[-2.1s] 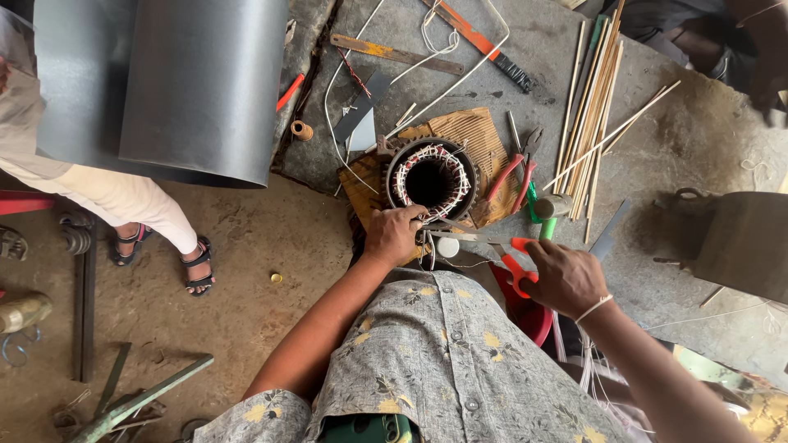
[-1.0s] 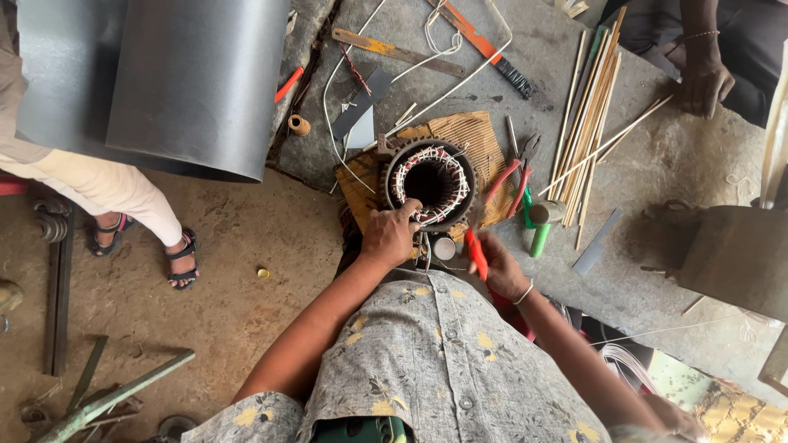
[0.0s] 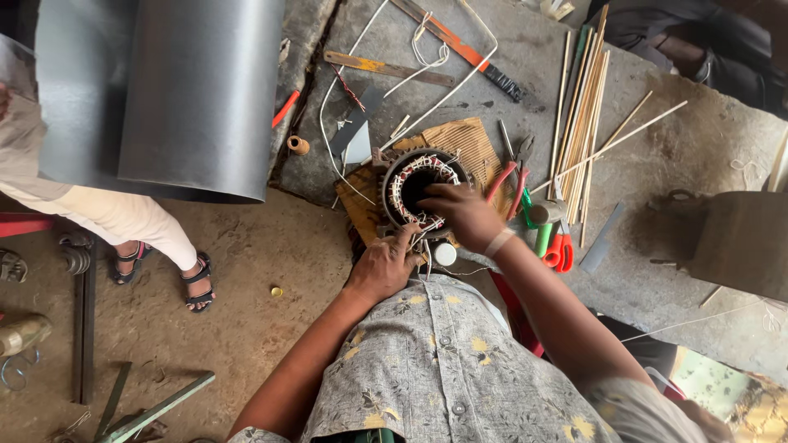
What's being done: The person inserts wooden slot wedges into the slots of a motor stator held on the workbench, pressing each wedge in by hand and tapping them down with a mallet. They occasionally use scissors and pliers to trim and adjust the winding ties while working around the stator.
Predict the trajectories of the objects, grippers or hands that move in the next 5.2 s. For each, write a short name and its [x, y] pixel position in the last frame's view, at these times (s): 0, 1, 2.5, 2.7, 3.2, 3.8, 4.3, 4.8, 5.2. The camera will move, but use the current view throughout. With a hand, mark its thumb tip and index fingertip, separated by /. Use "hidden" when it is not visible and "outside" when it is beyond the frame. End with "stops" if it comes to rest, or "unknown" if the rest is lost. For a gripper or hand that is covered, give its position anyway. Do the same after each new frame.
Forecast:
green-handled mallet: [545, 218] [545, 218] [545, 218] [545, 218] [545, 218] [547, 211] [461, 256] [454, 244] [487, 262]
motor stator with windings: [425, 190] [429, 189] [441, 184] [446, 184] [431, 189] [427, 199] [450, 197] stops
left hand: [421, 256]/[414, 225] [455, 246]/[448, 237] [445, 225]/[431, 223] [448, 225]/[434, 219] [451, 214]/[453, 215] [428, 216]/[411, 204] [450, 201]/[440, 205] [454, 202]/[448, 207] [459, 201]/[448, 206]
right hand: [446, 211]/[429, 203] [434, 235]/[432, 225] [445, 216]/[457, 212] [453, 226]/[464, 219] [459, 220]/[461, 206] [540, 226]/[555, 228] [461, 274]/[465, 262] [467, 267]/[474, 259] [482, 273]/[486, 261]

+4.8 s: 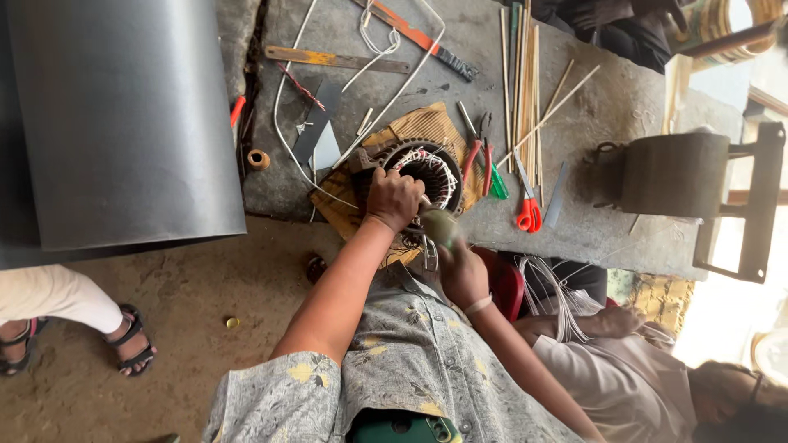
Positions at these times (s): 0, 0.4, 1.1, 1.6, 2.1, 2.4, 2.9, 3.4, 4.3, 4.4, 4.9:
green-handled mallet: [441, 230] [468, 240] [452, 193] [433, 192] [438, 194] [438, 196] [441, 206] [493, 183] stops
motor stator with windings: [417, 182] [418, 186] [402, 187] [424, 196] [430, 194] [421, 192] [395, 185] [388, 183] [404, 187] stops
left hand: [417, 188]/[412, 194] [422, 186]/[412, 193] [426, 251]/[422, 257] [448, 263]/[443, 268] [452, 262]/[449, 267] [443, 259]/[437, 263] [419, 253]/[416, 251] [396, 243]/[393, 241] [415, 204]/[413, 208] [415, 207]/[411, 205] [414, 191]/[441, 172]
right hand: [449, 249]/[454, 240] [458, 251]/[460, 238] [451, 215]/[450, 208] [445, 212]/[462, 209] [449, 208]/[464, 206] [453, 218]/[468, 214] [450, 228]/[454, 220] [447, 190]/[440, 190] [435, 235]/[429, 229] [435, 237]/[429, 228] [431, 245]/[426, 227]

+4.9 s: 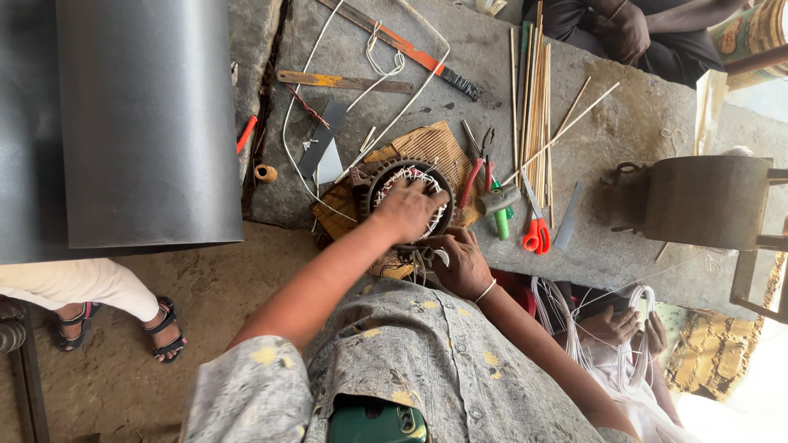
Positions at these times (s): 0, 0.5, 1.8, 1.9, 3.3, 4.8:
orange-handled scissors: [536, 224] [536, 224] [536, 224] [536, 224] [536, 224] [528, 274]
left hand: [424, 206]/[450, 188] [393, 185]/[424, 169] [429, 207]/[426, 202] [420, 207]/[425, 198] [424, 210]/[420, 211] [423, 217]/[419, 219]
right hand: [436, 260]/[431, 242] [439, 256]/[427, 237] [439, 247]/[430, 234] [439, 247]/[430, 234] [470, 259]/[465, 258] [532, 286]/[527, 271]

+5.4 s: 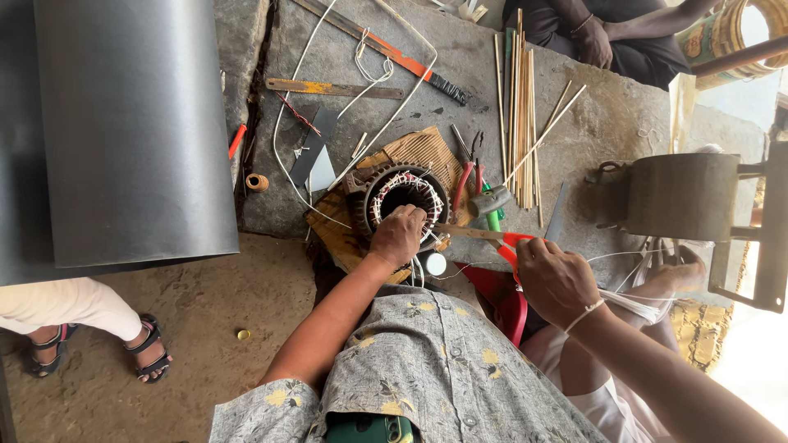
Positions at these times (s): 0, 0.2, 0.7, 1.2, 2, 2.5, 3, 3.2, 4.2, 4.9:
orange-handled scissors: [495, 239] [492, 236] [488, 233] [476, 221] [513, 238] stops
left hand: [422, 219]/[420, 221] [424, 219]/[420, 220] [425, 219]/[423, 217] [398, 214]/[398, 218] [397, 208]/[401, 203] [407, 204]/[422, 189] [424, 209]/[424, 213] [426, 214]/[424, 212] [443, 201]/[438, 177] [409, 214]/[412, 217]
right hand: [520, 266]/[528, 255] [524, 265]/[527, 254] [519, 259]/[523, 248] [500, 250]/[501, 239] [431, 226]/[434, 213] [436, 220]/[438, 202] [441, 232]/[435, 227] [442, 235]/[436, 232] [448, 191]/[446, 190] [481, 217]/[500, 204]

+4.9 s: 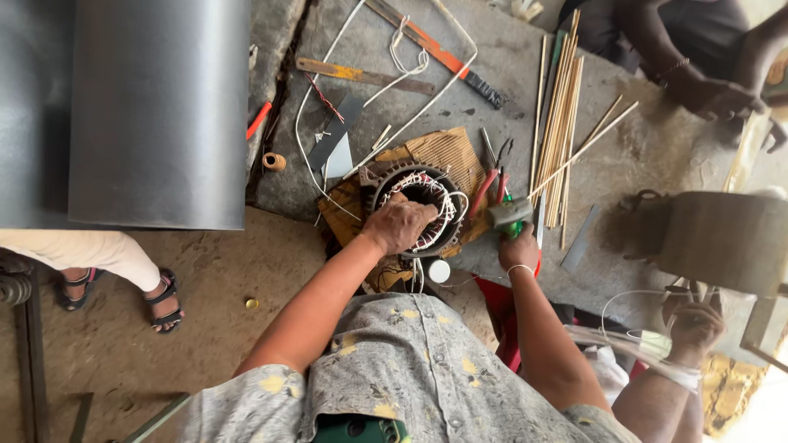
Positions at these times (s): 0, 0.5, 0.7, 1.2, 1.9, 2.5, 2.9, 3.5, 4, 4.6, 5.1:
green-handled mallet: [511, 215] [463, 255] [461, 247] [439, 209] [448, 196] [436, 186] [439, 209] [436, 202] [437, 210] [440, 208] [535, 191]
motor stator with windings: [416, 209] [421, 209] [425, 208] [440, 212] [443, 213] [442, 211] [443, 208] [442, 206] [439, 206] [435, 204] [416, 202]
left hand: [425, 213]/[428, 216] [436, 212]/[440, 212] [437, 206]/[444, 201] [515, 271]/[521, 257] [520, 273]/[529, 259] [518, 267]/[533, 249] [516, 263]/[531, 245] [517, 262]/[529, 245] [514, 262]/[529, 244] [509, 261]/[513, 253] [446, 245]/[459, 242]
right hand: [502, 227]/[524, 215] [465, 274]/[474, 257] [466, 269]/[477, 259] [465, 228]/[474, 219] [467, 225]/[480, 214] [459, 212]/[472, 200] [462, 225]/[474, 205] [462, 224]/[466, 205] [457, 219]/[472, 211] [463, 216]/[468, 211] [531, 213]/[543, 196]

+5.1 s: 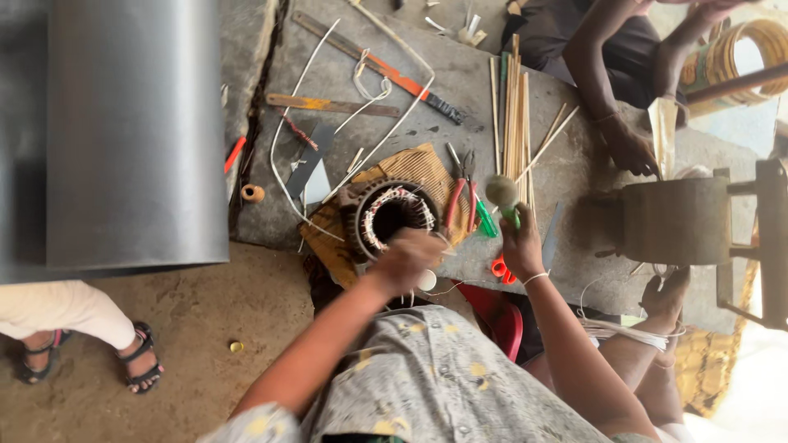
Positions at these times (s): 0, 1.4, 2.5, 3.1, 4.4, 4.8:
green-handled mallet: [504, 196] [513, 215] stops
motor stator with windings: [394, 219] [386, 236] [393, 218] [404, 222] [396, 220] [389, 226]
red-handled pliers: [463, 188] [478, 256] [473, 193] stops
brown cardboard piece: [384, 212] [386, 239] [382, 224] [382, 224] [382, 224] [383, 233]
left hand: [429, 257]/[440, 252] [363, 235]/[373, 231] [401, 253]/[401, 249] [409, 260]/[395, 255] [405, 243]/[413, 237] [390, 243]/[373, 231]
right hand: [503, 218]/[511, 200] [471, 261]/[495, 251] [407, 278]/[403, 270] [431, 287]/[421, 278] [449, 258]/[445, 251] [483, 230]/[512, 212]

